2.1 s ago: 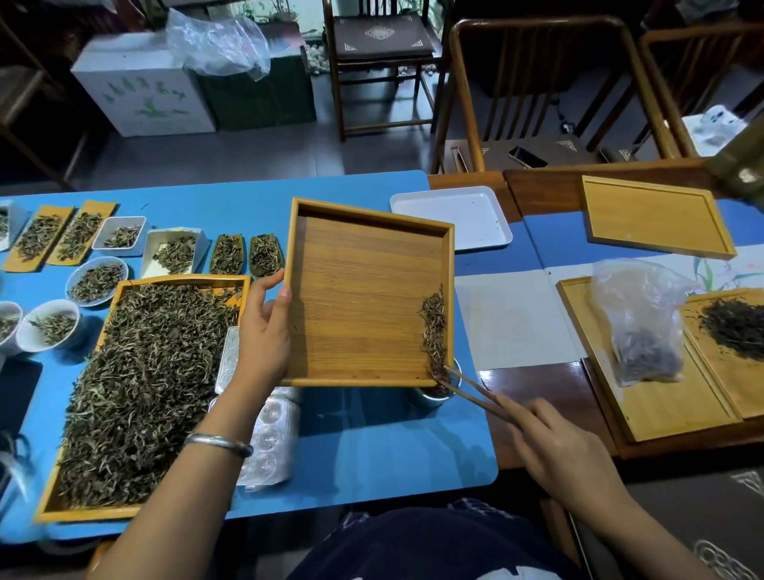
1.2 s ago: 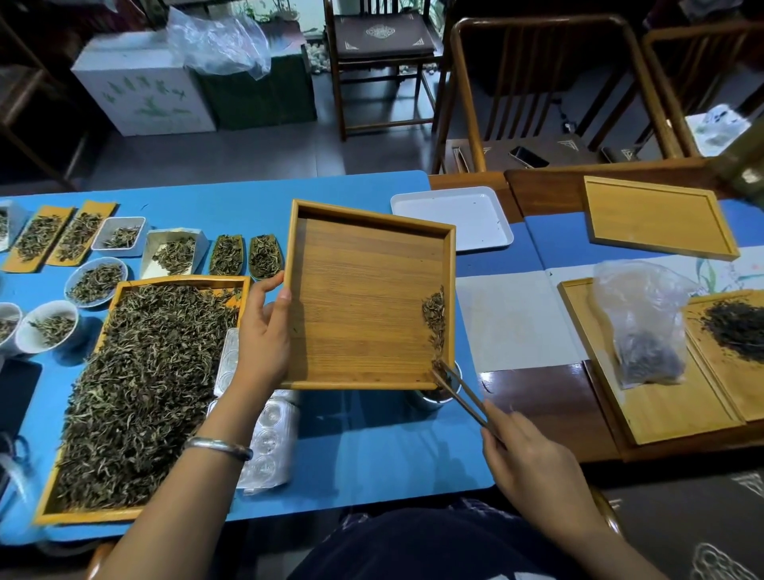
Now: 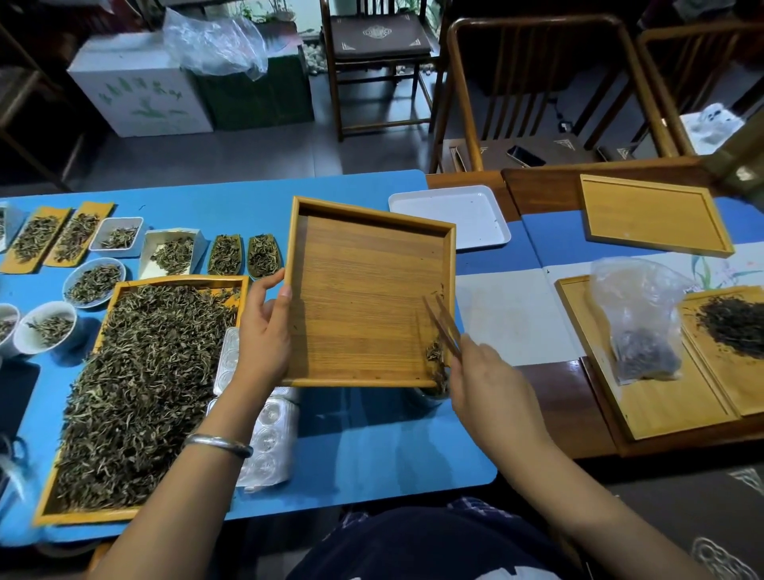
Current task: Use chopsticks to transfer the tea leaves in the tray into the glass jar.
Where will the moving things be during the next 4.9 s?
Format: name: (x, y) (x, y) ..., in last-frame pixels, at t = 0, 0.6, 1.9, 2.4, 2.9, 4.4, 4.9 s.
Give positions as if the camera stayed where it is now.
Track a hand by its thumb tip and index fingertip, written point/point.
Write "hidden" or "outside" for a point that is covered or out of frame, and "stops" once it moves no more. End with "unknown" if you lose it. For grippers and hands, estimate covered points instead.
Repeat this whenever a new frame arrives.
square wooden tray: (370, 297) (368, 298) (369, 296) (372, 293) (372, 295) (357, 307) (344, 305)
wooden chopstick tongs: (446, 330) (443, 324) (454, 363) (451, 333) (456, 387) (490, 276) (472, 267)
small portion of tea leaves: (436, 359) (434, 353) (440, 383) stops
left hand: (285, 287)/(288, 276) (283, 290)/(286, 279) (284, 287)/(288, 276) (286, 282)/(290, 272) (287, 283)/(288, 272) (268, 300)/(270, 291) (250, 301)/(255, 294)
right hand: (453, 353)/(458, 326) (458, 355)/(456, 313) (469, 385)/(464, 374) (460, 362)/(464, 320) (469, 410)/(460, 375) (459, 302)/(471, 312) (437, 291)/(444, 311)

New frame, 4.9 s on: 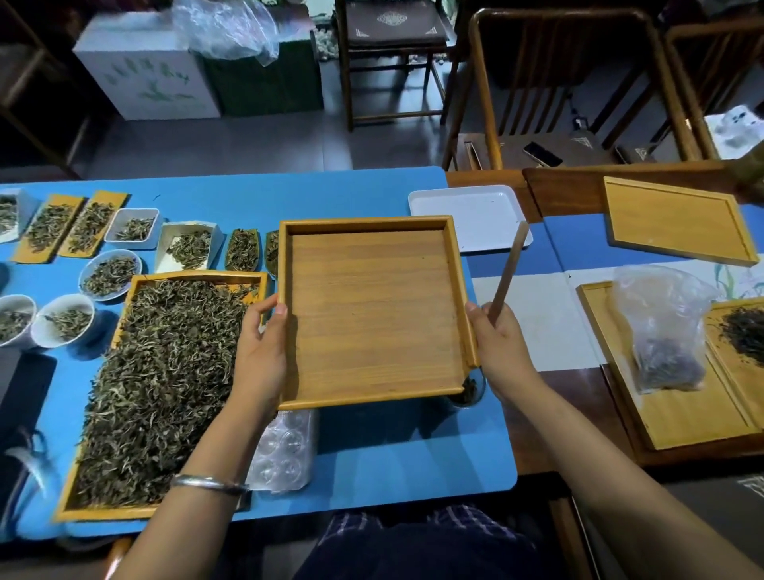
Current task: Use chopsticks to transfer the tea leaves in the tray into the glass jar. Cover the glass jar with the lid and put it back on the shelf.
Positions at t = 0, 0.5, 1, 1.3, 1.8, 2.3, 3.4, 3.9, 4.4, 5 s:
square wooden tray: (374, 310) (468, 304) (576, 338) (605, 370) (553, 384) stops
wooden chopstick tongs: (507, 275) (632, 296) (743, 326) (742, 349) (655, 351) (626, 362) (607, 352) (528, 376) (468, 360) (492, 359)
glass jar: (466, 390) (466, 390) (466, 390) (466, 390) (466, 390) (466, 390) (466, 390) (446, 374) (415, 351) (439, 351)
small portion of tea leaves: (466, 390) (466, 390) (466, 390) (466, 390) (466, 390) (466, 390) (466, 390) (448, 378) (411, 352) (436, 353)
left hand: (279, 304)/(283, 297) (381, 277)/(383, 275) (506, 313)/(504, 308) (544, 361)/(538, 355) (495, 387)/(490, 382) (494, 395)/(480, 384) (462, 421)/(432, 412) (469, 394)/(443, 352) (427, 373)/(413, 321) (457, 375)/(437, 323)
right hand: (469, 299)/(476, 319) (578, 314)/(581, 335) (696, 343)/(671, 343) (707, 369)/(691, 362) (635, 373)/(635, 372) (617, 390)/(635, 391) (623, 378)/(629, 387) (548, 395)/(540, 384) (484, 366)/(489, 368) (506, 359)/(510, 362)

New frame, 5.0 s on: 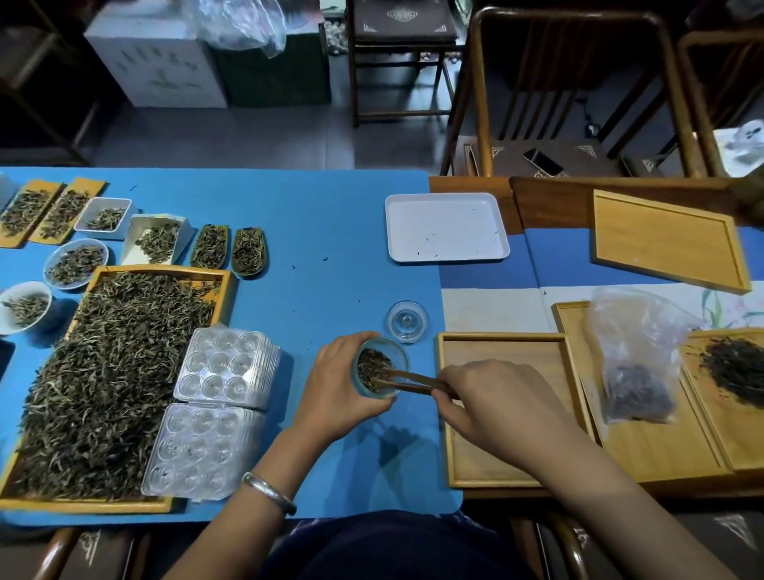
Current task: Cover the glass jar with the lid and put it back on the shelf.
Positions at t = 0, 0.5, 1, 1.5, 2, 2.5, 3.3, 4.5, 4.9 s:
wooden chopstick tongs: (420, 383) (427, 383) (425, 380) (429, 391) (432, 388) (519, 357) (508, 360) (481, 365) (481, 365)
glass jar: (378, 367) (383, 368) (389, 369) (387, 366) (378, 362) (382, 363) (383, 377) (364, 375) (363, 374)
small portion of tea leaves: (374, 370) (379, 369) (388, 373) (385, 369) (376, 368) (383, 368) (387, 378) (355, 374) (354, 374)
left hand: (393, 394)/(380, 338) (400, 395)/(385, 338) (412, 399)/(396, 338) (408, 396)/(391, 337) (401, 392)/(382, 337) (407, 393)/(384, 342) (411, 401)/(387, 353) (377, 393)/(351, 349) (378, 395)/(350, 349)
right hand: (431, 385)/(441, 386) (436, 384)/(445, 385) (430, 379)/(442, 381) (433, 387)/(448, 390) (442, 390)/(451, 384) (526, 379)/(522, 382) (504, 372)/(520, 373) (389, 308)/(397, 331) (391, 309)/(378, 325)

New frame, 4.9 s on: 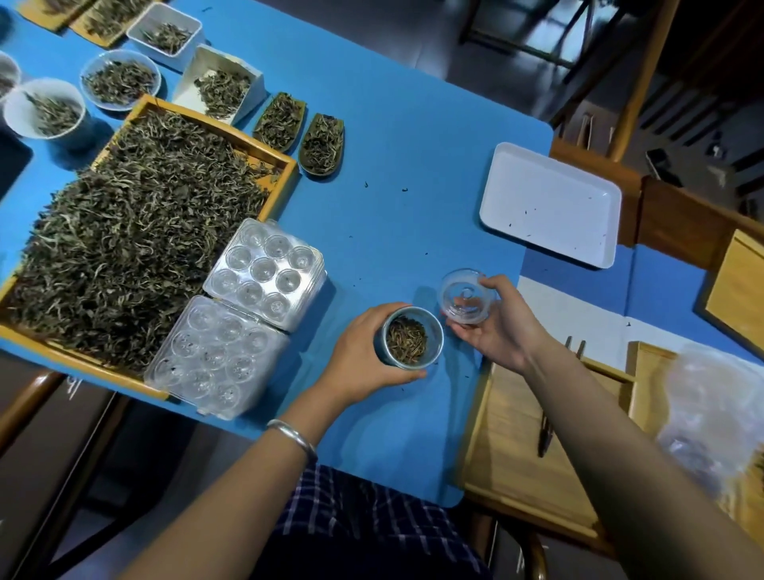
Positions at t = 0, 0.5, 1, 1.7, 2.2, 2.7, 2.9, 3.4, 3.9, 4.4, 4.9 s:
glass jar: (409, 338) (395, 344) (397, 342) (398, 341) (410, 348) (404, 301) (341, 265) hidden hidden hidden hidden
glass jar lid: (467, 298) (417, 329) (397, 339) (401, 335) (414, 339) (410, 290) (340, 244) hidden hidden hidden hidden
left hand: (428, 374)/(413, 311) (421, 371)/(410, 313) (418, 366)/(412, 315) (414, 360)/(411, 316) (423, 376)/(418, 313) (415, 342)/(398, 260) (372, 321)/(317, 208) unknown
right hand: (473, 282)/(446, 292) (395, 353)/(422, 311) (377, 348)/(385, 297) (377, 341)/(382, 313) (419, 384)/(437, 327) (383, 341)/(404, 273) (305, 351)/(340, 217) unknown

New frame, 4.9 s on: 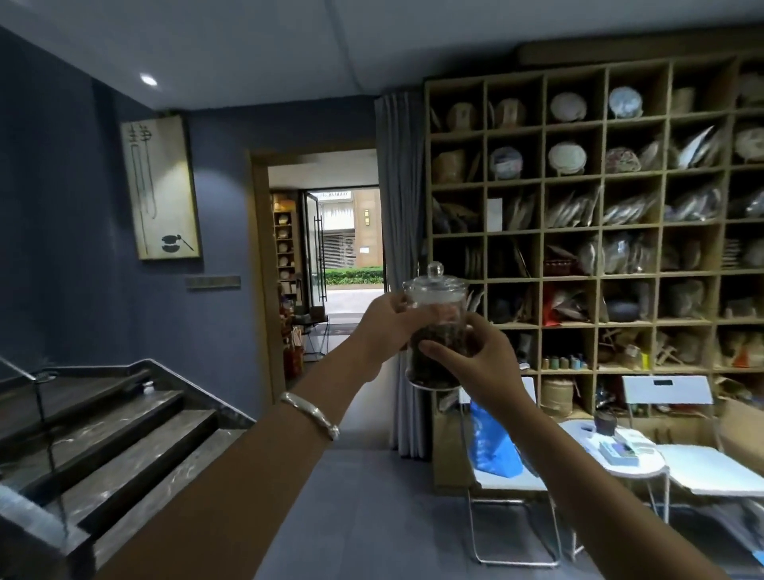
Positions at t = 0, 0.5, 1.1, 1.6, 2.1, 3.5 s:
glass jar: (434, 338) (434, 289) (483, 277) (505, 274) (512, 260) (500, 269)
glass jar lid: (436, 281) (436, 255) (484, 254) (508, 256) (511, 246) (499, 257)
small portion of tea leaves: (434, 356) (434, 299) (482, 286) (505, 279) (512, 264) (501, 273)
left hand: (450, 312)/(436, 302) (440, 272)/(436, 268) (487, 267)/(485, 262) (512, 265)/(507, 261) (516, 250)/(511, 249) (505, 263)/(495, 262)
right hand: (423, 347)/(439, 319) (425, 293)/(442, 281) (475, 279)/(489, 271) (500, 276)/(511, 267) (509, 261)/(516, 256) (499, 270)/(502, 266)

